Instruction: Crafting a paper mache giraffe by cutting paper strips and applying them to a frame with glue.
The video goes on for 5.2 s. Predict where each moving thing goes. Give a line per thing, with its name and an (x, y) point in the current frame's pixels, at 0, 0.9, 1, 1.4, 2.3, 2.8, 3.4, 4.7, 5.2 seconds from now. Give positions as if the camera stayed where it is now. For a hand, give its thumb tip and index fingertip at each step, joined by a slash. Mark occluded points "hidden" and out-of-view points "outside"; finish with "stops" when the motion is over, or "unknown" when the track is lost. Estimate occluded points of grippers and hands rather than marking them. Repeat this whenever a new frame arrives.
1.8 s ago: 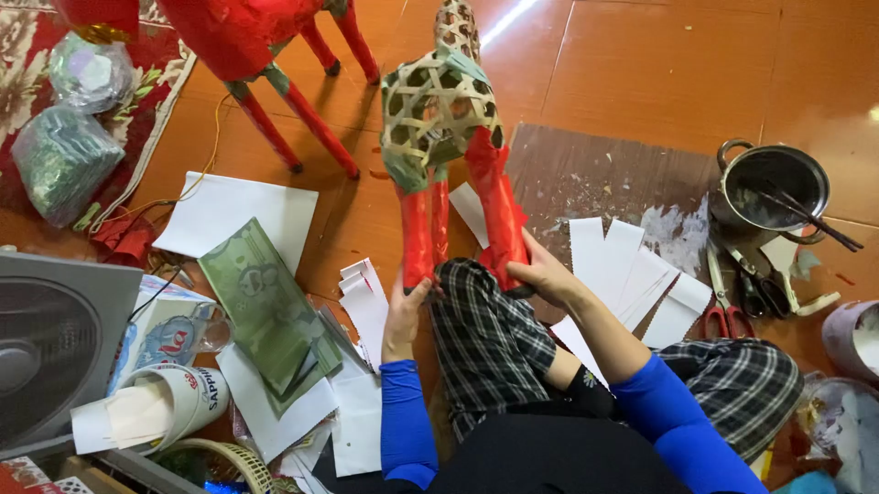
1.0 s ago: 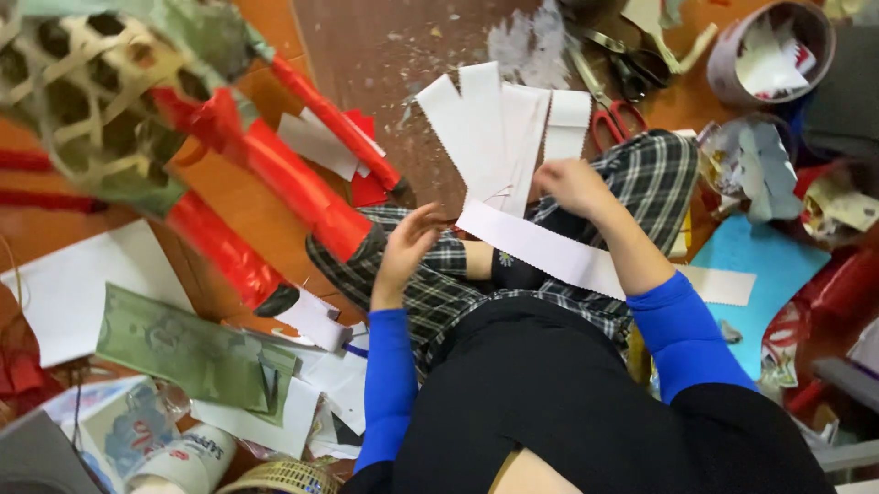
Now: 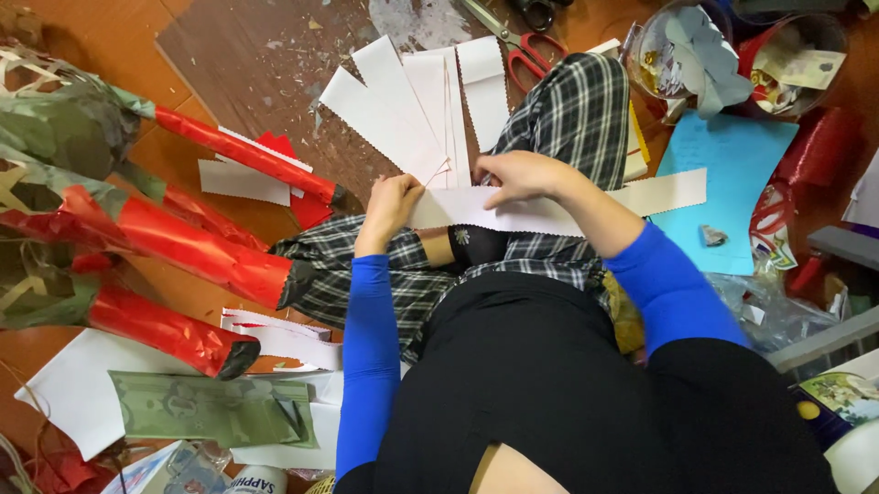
red and white paper strip: (556, 209) (542, 225) (542, 225) (535, 220) (449, 204) (429, 215) (390, 250) (282, 114) (377, 105)
left hand: (424, 189)/(423, 194) (494, 237)/(489, 212) (495, 235)/(484, 213) (501, 232)/(499, 224) (385, 191)/(387, 193) (425, 206)/(411, 160) (403, 166)/(404, 158) (413, 136)/(381, 109) (411, 150)/(408, 141)
right hand: (489, 210)/(481, 183) (491, 179)/(480, 178) (492, 180)/(479, 177) (491, 199)/(470, 169) (560, 125)/(539, 103) (435, 175)/(446, 179) (405, 149)/(417, 160) (343, 53)/(340, 51) outside

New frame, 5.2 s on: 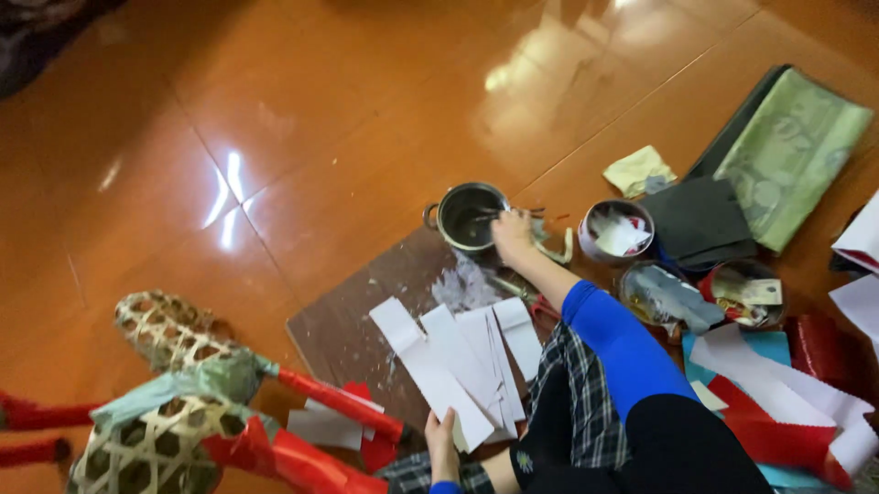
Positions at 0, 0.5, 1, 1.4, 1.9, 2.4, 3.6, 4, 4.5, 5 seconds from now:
red and white paper strip: (433, 373) (432, 372) (433, 367) (427, 358) (428, 359) (430, 371) (441, 396) (446, 400) (421, 407) (371, 398)
thin dark glue stick: (505, 214) (503, 223) (474, 233) (469, 255) (448, 328) (384, 338) (405, 361) (425, 358) (477, 240) (427, 360)
left hand: (451, 407)/(448, 399) (452, 408)/(435, 401) (443, 396)/(432, 389) (431, 389)/(430, 383) (443, 384)/(440, 386) (454, 407)/(451, 400) (459, 435)/(465, 425) (464, 440)/(466, 432) (441, 432)/(435, 419) (346, 423)/(324, 384)
right hand: (499, 236)/(501, 228) (501, 236)/(499, 237) (492, 260)/(488, 249) (482, 265)/(476, 259) (470, 328)/(457, 320) (434, 347)/(423, 335) (447, 367)/(434, 360) (463, 361)/(449, 354) (487, 236)/(476, 220) (434, 408)/(428, 403)

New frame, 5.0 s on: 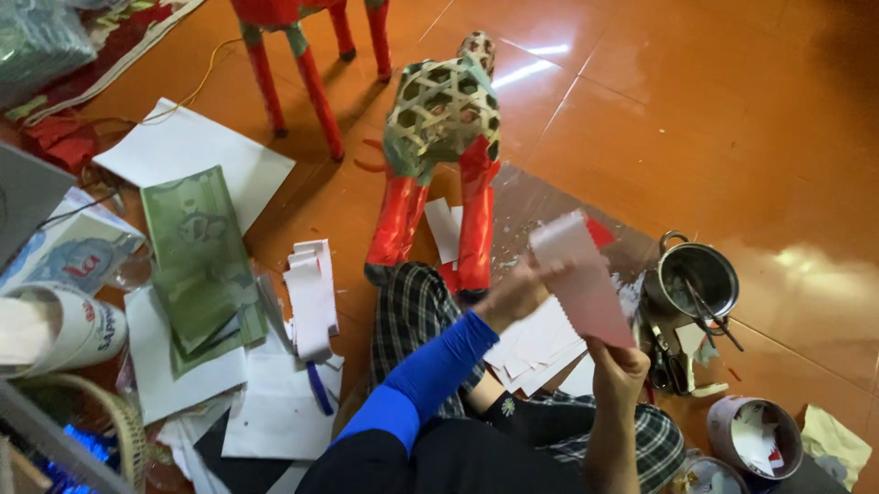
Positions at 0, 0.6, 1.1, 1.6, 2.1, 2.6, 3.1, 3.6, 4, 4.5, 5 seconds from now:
red and white paper strip: (580, 281) (419, 303) (440, 193) (456, 180) (452, 185) (442, 159) (427, 147) (434, 173) (437, 176) (451, 190) (436, 183)
left hand: (560, 269)/(568, 240) (378, 327)/(371, 302) (353, 187)/(340, 183) (412, 175)/(413, 176) (436, 186)/(444, 174) (439, 181)/(447, 175) (409, 144)/(408, 136) (416, 152)/(415, 147) (421, 154)/(425, 145) (397, 167)/(411, 165) (530, 372)/(519, 351)
right hand: (594, 337)/(593, 331) (450, 308)/(453, 309) (489, 159)/(485, 164) (480, 171)/(479, 174) (497, 191)/(490, 193) (462, 159)/(456, 174) (449, 166)/(455, 142) (453, 174)/(462, 150) (453, 173)/(465, 151) (470, 207)/(481, 175) (579, 367)/(588, 350)

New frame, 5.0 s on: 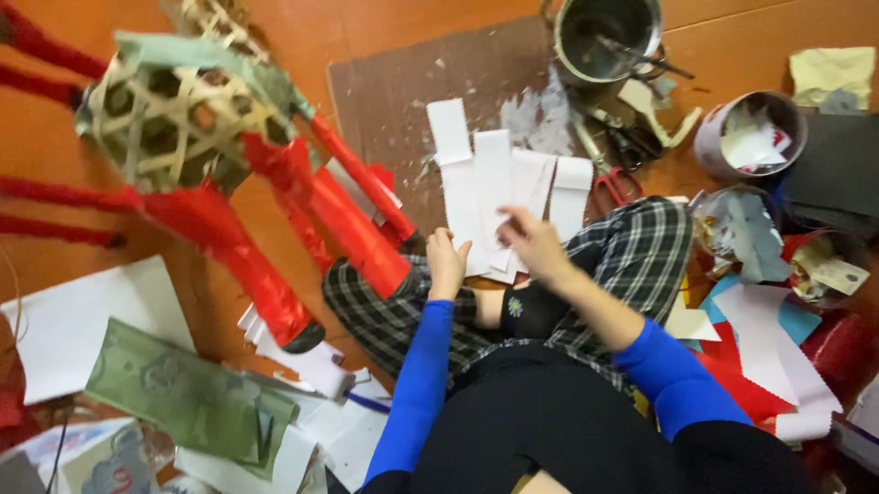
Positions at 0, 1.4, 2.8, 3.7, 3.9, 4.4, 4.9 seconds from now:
red and white paper strip: (456, 172) (467, 197) (457, 177) (475, 237) (471, 236) (459, 237) (476, 198)
thin dark glue stick: (635, 58) (572, 135) (515, 264) (459, 190) (483, 186) (622, 81) (610, 69)
left hand: (475, 243)/(452, 235) (480, 243)/(475, 239) (464, 210)/(472, 211) (484, 281)/(491, 280) (480, 281)/(487, 281) (474, 268)/(474, 261) (418, 235)/(419, 233)
right hand: (497, 228)/(494, 206) (583, 140)/(578, 125) (555, 301)/(542, 284) (480, 211)/(471, 199) (502, 207)/(494, 193) (610, 98)/(617, 65) (513, 202)/(516, 181)

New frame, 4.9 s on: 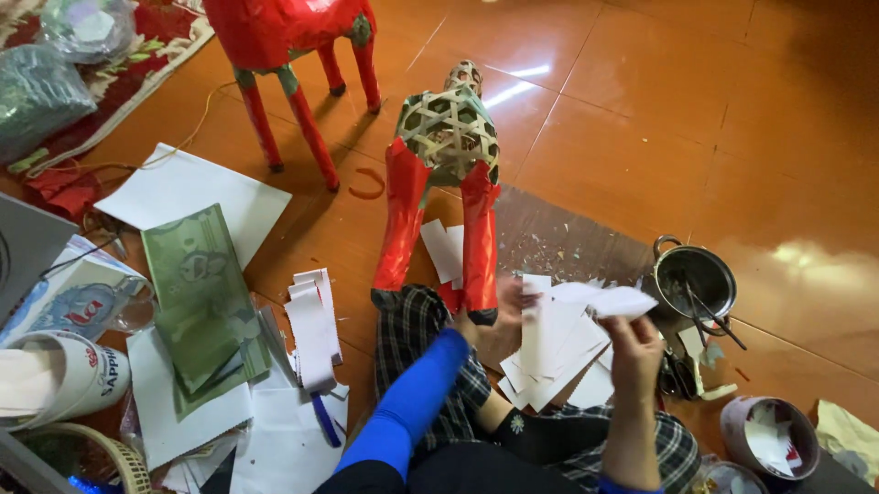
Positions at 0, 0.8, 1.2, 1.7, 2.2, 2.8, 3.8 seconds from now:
woven bamboo animal frame with red legs: (445, 154) (474, 188) (486, 182) (485, 171) stops
red and white paper strip: (584, 298) (547, 258) (546, 254) (536, 227) (485, 212) (464, 223) (519, 213)
left hand: (531, 293)/(532, 292) (463, 296)/(488, 288) (470, 231)/(517, 211) (494, 233)/(499, 250) (471, 219)/(479, 245) (466, 210)/(477, 232) (517, 244)/(525, 202)
right hand: (609, 315)/(617, 306) (545, 259)/(553, 250) (551, 261)/(551, 250) (526, 228)/(534, 233) (496, 216)/(489, 221) (477, 246)/(488, 231) (541, 207)/(537, 219)

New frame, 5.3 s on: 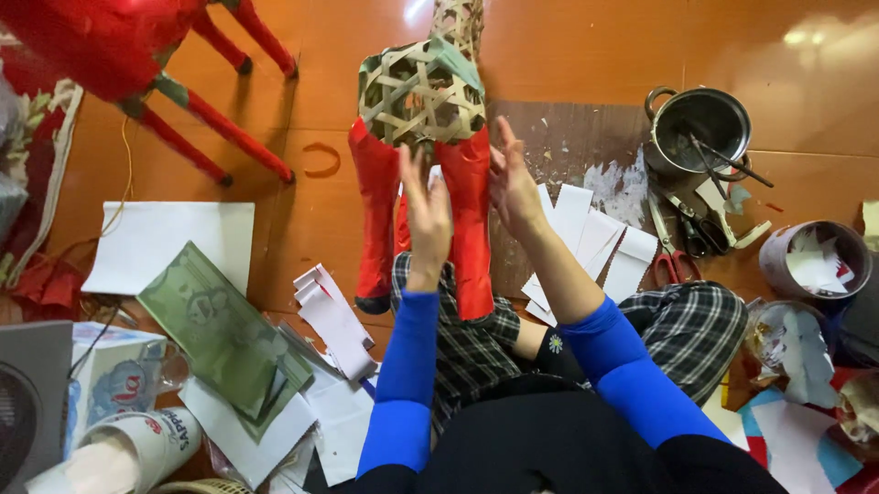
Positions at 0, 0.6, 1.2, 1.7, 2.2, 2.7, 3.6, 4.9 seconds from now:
white serrated paper strip: hidden hidden (539, 240) (549, 238) (544, 238) (522, 242) (502, 227) (523, 227)
thin dark glue stick: (710, 165) (710, 165) (710, 165) (696, 178) (683, 191) (604, 234) hidden (669, 169)
left hand: (438, 178)/(405, 147) (468, 254)/(450, 226) (557, 292)/(529, 281) (538, 270)/(533, 270) (533, 277)/(539, 272) (515, 283)/(502, 262) (527, 262)/(513, 245) (523, 239)/(521, 232)
right hand: (521, 136)/(501, 112) (529, 169)/(527, 149) (602, 275)/(603, 276) (718, 181)/(715, 170) (668, 222)/(659, 212) (613, 268)/(605, 256) (670, 214)/(672, 207) (659, 189)/(655, 185)

